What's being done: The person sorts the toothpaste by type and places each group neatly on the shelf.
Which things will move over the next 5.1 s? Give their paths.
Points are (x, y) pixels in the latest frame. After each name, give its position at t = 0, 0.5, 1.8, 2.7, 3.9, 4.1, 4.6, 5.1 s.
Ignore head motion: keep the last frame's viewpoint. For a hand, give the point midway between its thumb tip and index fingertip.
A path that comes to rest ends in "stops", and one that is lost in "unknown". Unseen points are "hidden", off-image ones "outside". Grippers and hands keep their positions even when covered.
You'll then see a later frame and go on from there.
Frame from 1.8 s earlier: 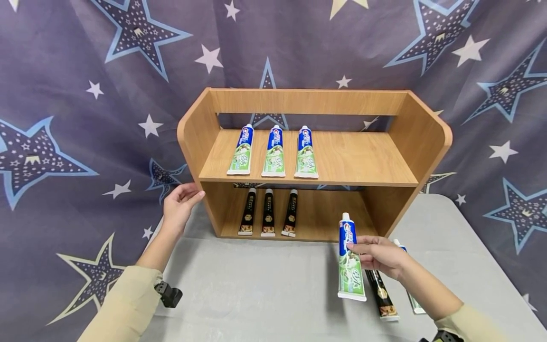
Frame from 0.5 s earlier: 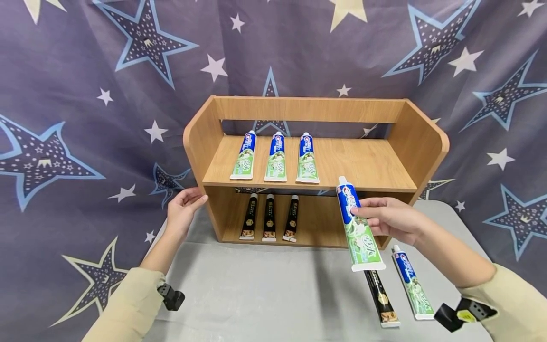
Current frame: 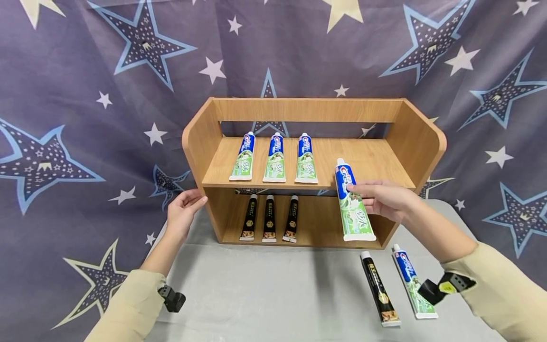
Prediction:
blue and green toothpaste tube: (351, 201) (350, 177) (336, 159) stops
right hand: (340, 189) (340, 166) (333, 154) (345, 154) (363, 234) (364, 242) (365, 260) (366, 271)

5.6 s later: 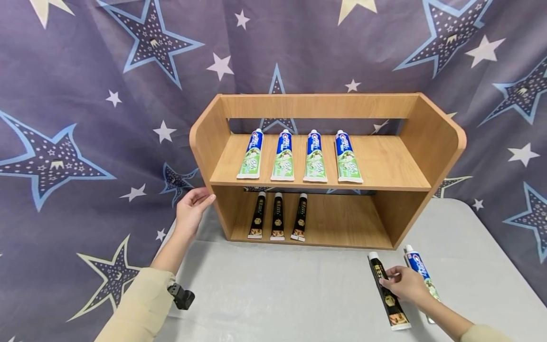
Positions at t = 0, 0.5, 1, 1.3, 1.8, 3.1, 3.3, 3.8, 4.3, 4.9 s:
black toothpaste tube: (386, 290) (388, 292) (380, 284) (371, 279) (359, 266) (333, 230) (332, 228) (328, 221) (323, 219) (320, 218)
right hand: (377, 278) (377, 280) (370, 272) (361, 269) (348, 258) (325, 225) (324, 223) (319, 218) (314, 213) (316, 213)

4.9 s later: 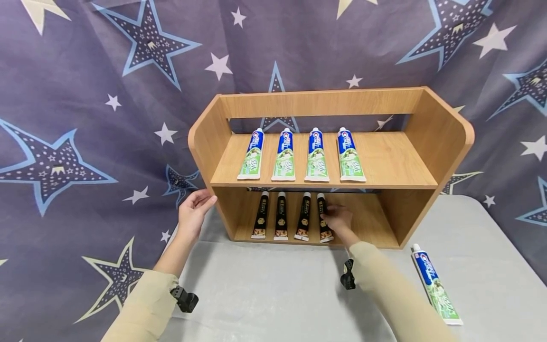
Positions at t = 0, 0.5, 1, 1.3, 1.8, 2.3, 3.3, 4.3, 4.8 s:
blue and green toothpaste tube: (434, 284) (434, 284) (434, 284) (434, 284) (434, 284) (434, 284) (424, 301) (421, 305) (408, 308)
right hand: (319, 212) (324, 212) (341, 222) (357, 233) (391, 246) (416, 257) (415, 272) (408, 273) (399, 266)

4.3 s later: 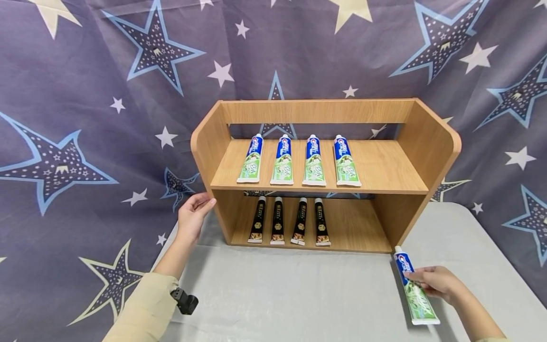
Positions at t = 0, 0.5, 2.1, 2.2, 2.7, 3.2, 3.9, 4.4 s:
blue and green toothpaste tube: (414, 286) (406, 279) (405, 254) (405, 251) (409, 237) (405, 214) (393, 180) (383, 167)
right hand: (401, 276) (393, 268) (394, 239) (394, 236) (395, 219) (394, 195) (383, 163) (377, 154)

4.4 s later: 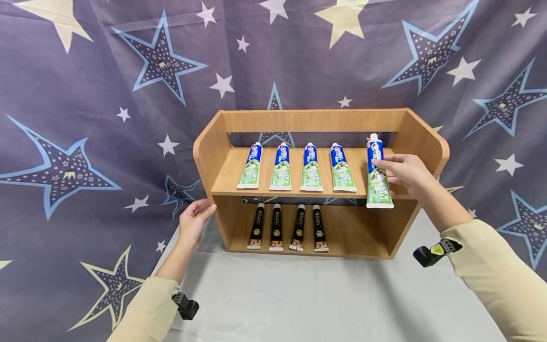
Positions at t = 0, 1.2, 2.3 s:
right hand: (371, 160) (366, 156) (396, 191)

